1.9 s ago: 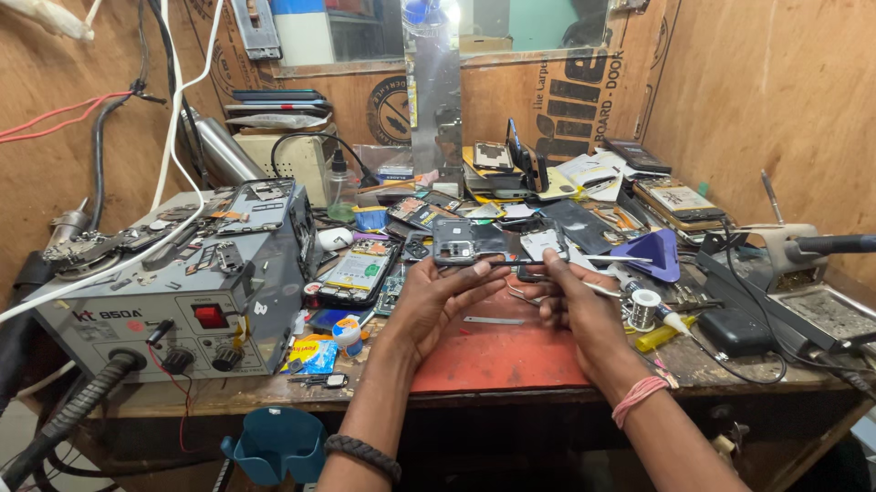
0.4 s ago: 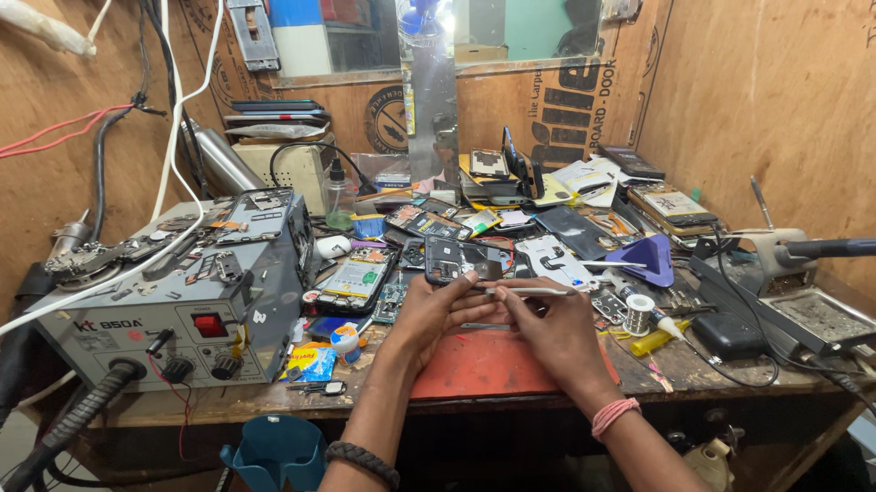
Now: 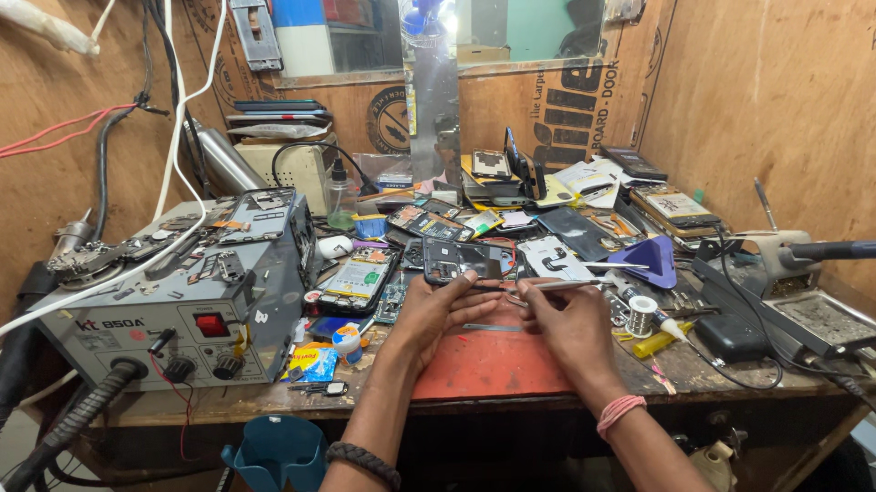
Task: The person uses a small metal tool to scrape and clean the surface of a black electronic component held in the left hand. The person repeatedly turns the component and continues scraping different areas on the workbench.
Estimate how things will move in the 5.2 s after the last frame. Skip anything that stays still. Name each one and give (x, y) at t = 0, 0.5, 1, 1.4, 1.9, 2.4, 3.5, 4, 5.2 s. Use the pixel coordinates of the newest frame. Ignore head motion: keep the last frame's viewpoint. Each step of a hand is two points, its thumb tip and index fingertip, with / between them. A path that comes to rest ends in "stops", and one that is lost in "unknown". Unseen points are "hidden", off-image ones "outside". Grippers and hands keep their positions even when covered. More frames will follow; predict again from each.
black phone mid-frame: (471, 264) (469, 264) (468, 264) (460, 267) (461, 265) (472, 266) (449, 256) (449, 256) (483, 250)
silver metal scraping tool: (558, 286) (564, 284) (566, 281) (557, 283) (564, 283) (579, 285) (532, 286) (533, 291) (569, 282)
left hand: (471, 272)/(483, 276) (470, 272)/(479, 274) (470, 271)/(478, 275) (484, 289)/(479, 269) (484, 288)/(481, 271) (475, 282)/(477, 281) (474, 280)/(485, 279) (473, 279)/(482, 276) (499, 291)/(505, 300)
right hand: (523, 285)/(524, 284) (533, 282)/(535, 289) (531, 280)/(533, 289) (523, 283)/(522, 287) (537, 278)/(533, 285) (540, 275)/(534, 285) (506, 289)/(500, 292) (510, 292)/(505, 293) (534, 280)/(532, 263)

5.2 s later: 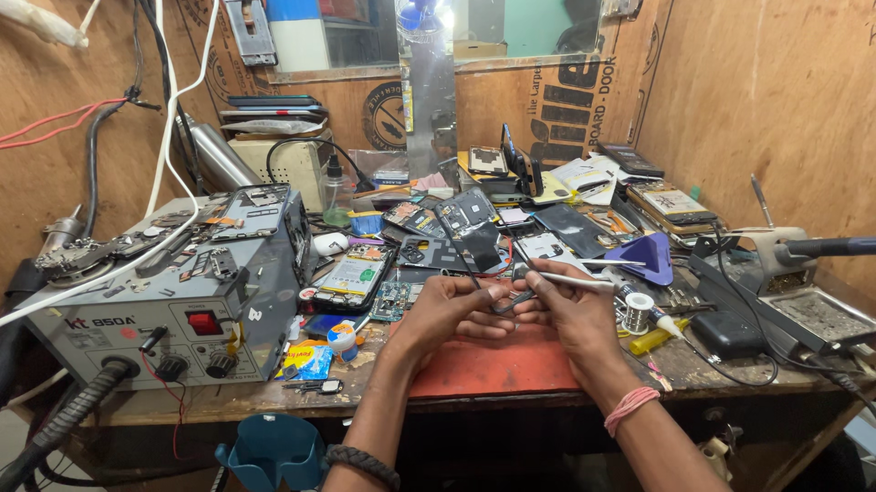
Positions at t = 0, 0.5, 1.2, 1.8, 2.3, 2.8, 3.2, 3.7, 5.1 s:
black phone mid-frame: (480, 249) (451, 239) (456, 245) (457, 247) (458, 244) (464, 244) (448, 258) (469, 243) (478, 249)
silver metal scraping tool: (567, 280) (557, 279) (543, 283) (546, 288) (555, 281) (566, 279) (544, 284) (547, 286) (566, 276)
left hand: (497, 289)/(503, 299) (480, 277)/(487, 285) (485, 287)/(490, 290) (485, 289)/(494, 287) (484, 290)/(492, 286) (479, 285)/(492, 281) (470, 291)/(483, 289) (479, 281)/(484, 282) (501, 312)/(508, 310)
right hand: (532, 278)/(530, 262) (525, 279)/(518, 271) (519, 286)/(516, 277) (520, 285)/(506, 287) (527, 278)/(521, 275) (539, 272)/(533, 267) (526, 278)/(508, 283) (515, 283)/(507, 286) (538, 270)/(526, 271)

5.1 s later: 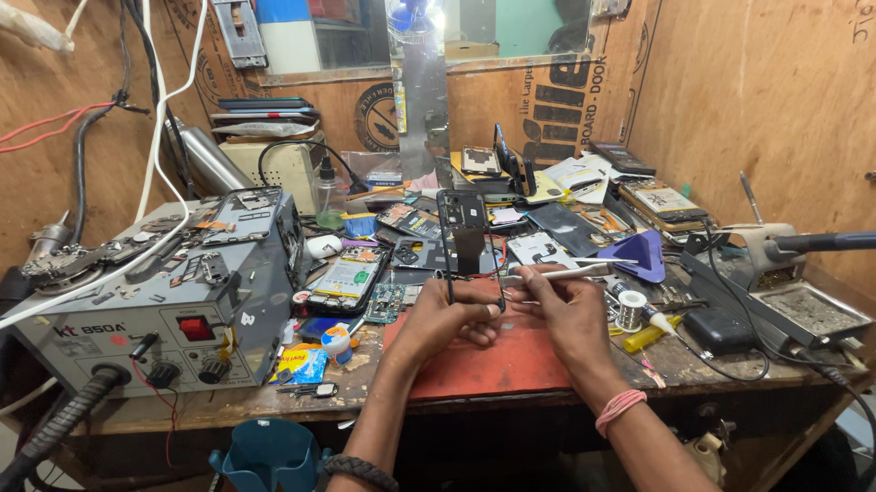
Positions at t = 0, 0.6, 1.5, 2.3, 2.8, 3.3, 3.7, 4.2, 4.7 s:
left hand: (494, 312)/(500, 309) (497, 312)/(492, 281) (494, 311)/(502, 278) (488, 322)/(504, 284) (490, 324)/(507, 287) (481, 316)/(504, 285) stops
right hand: (529, 269)/(517, 270) (518, 278)/(516, 281) (525, 280)/(521, 290) (529, 277)/(524, 278) (524, 285)/(520, 290) (520, 286)/(514, 285) (517, 284)/(512, 285) (540, 267)/(531, 264) (529, 276)/(521, 286)

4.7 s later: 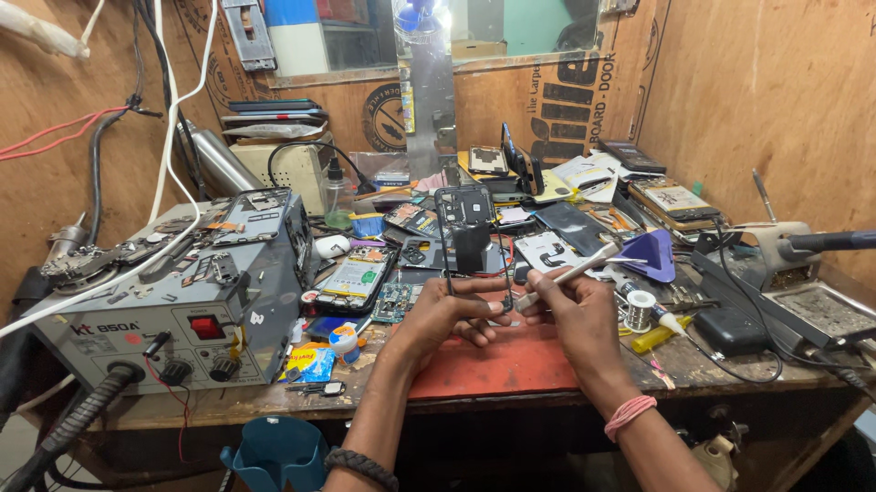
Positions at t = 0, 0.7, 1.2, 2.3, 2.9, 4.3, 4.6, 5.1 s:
black phone mid-frame: (472, 246) (473, 250) (480, 254) (479, 246) (522, 254) (508, 264) stops
silver metal scraping tool: (568, 275) (564, 277) (560, 275) (573, 273) (572, 273) (574, 282) (554, 286) (582, 280)
left hand: (493, 308)/(506, 284) (491, 310)/(505, 284) (496, 322)/(508, 293) (488, 301)/(502, 300) (492, 288)/(499, 292) (488, 291)/(495, 303) stops
right hand: (536, 275)/(527, 285) (528, 276)/(524, 281) (521, 277)/(519, 279) (538, 269)/(532, 272) (537, 271)/(537, 295) (540, 277)/(540, 272) (516, 288)/(511, 284) (549, 272)/(546, 272)

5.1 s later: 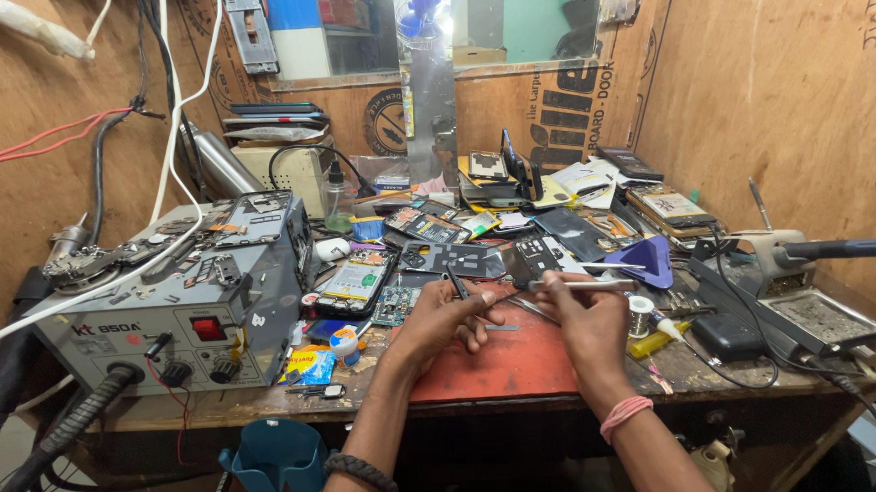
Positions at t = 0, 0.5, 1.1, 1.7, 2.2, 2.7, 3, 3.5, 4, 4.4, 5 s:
black phone mid-frame: (506, 268) (499, 262) (456, 244) (456, 251) (471, 249) (478, 253) (477, 251) (483, 254) stops
silver metal scraping tool: (582, 284) (600, 280) (519, 279) (523, 286) (523, 294) (529, 289) (528, 281) (534, 293) (539, 295) (529, 300) (532, 298)
left hand: (490, 293)/(493, 306) (475, 276)/(481, 289) (441, 261)/(454, 254) (453, 268)/(459, 267) (457, 270)/(464, 270) (464, 273)/(472, 272) (464, 271)/(472, 273) (467, 275)/(476, 275) stops
right hand: (549, 276)/(546, 276) (568, 267)/(563, 271) (516, 294)/(528, 301) (517, 288)/(518, 280) (510, 296)/(511, 289) (518, 292)/(520, 285) (527, 279)/(528, 276) (503, 294)/(497, 295) (511, 294)/(503, 288) (499, 303)/(490, 297) (508, 299)/(498, 294)

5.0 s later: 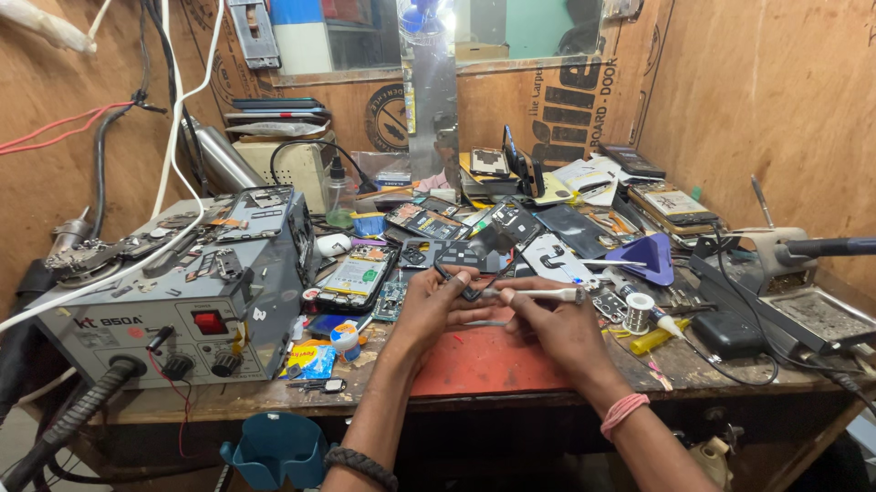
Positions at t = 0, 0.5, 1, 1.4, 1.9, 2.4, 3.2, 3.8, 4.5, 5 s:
black phone mid-frame: (490, 250) (495, 252) (499, 253) (504, 253) (508, 252) (496, 264) (466, 266) (464, 265) (481, 272) (475, 267)
silver metal scraping tool: (534, 294) (541, 292) (573, 280) (558, 284) (542, 292) (593, 284) (536, 287) (540, 288) (574, 283) (571, 278)
left hand: (466, 269)/(478, 274) (469, 275)/(481, 276) (470, 278)/(483, 279) (472, 278)/(483, 280) (465, 276)/(476, 272) (461, 263)/(466, 271) (470, 272)/(483, 279) (465, 272)/(478, 275) (456, 259)/(474, 260) (479, 275)/(449, 262)
right hand: (509, 295)/(499, 290) (516, 293)/(504, 293) (543, 270)/(539, 258) (533, 284)/(525, 280) (518, 295)/(506, 295) (555, 265)/(549, 267) (523, 283)/(506, 278) (526, 285)/(514, 285) (547, 268)/(541, 275) (531, 284)/(542, 259)

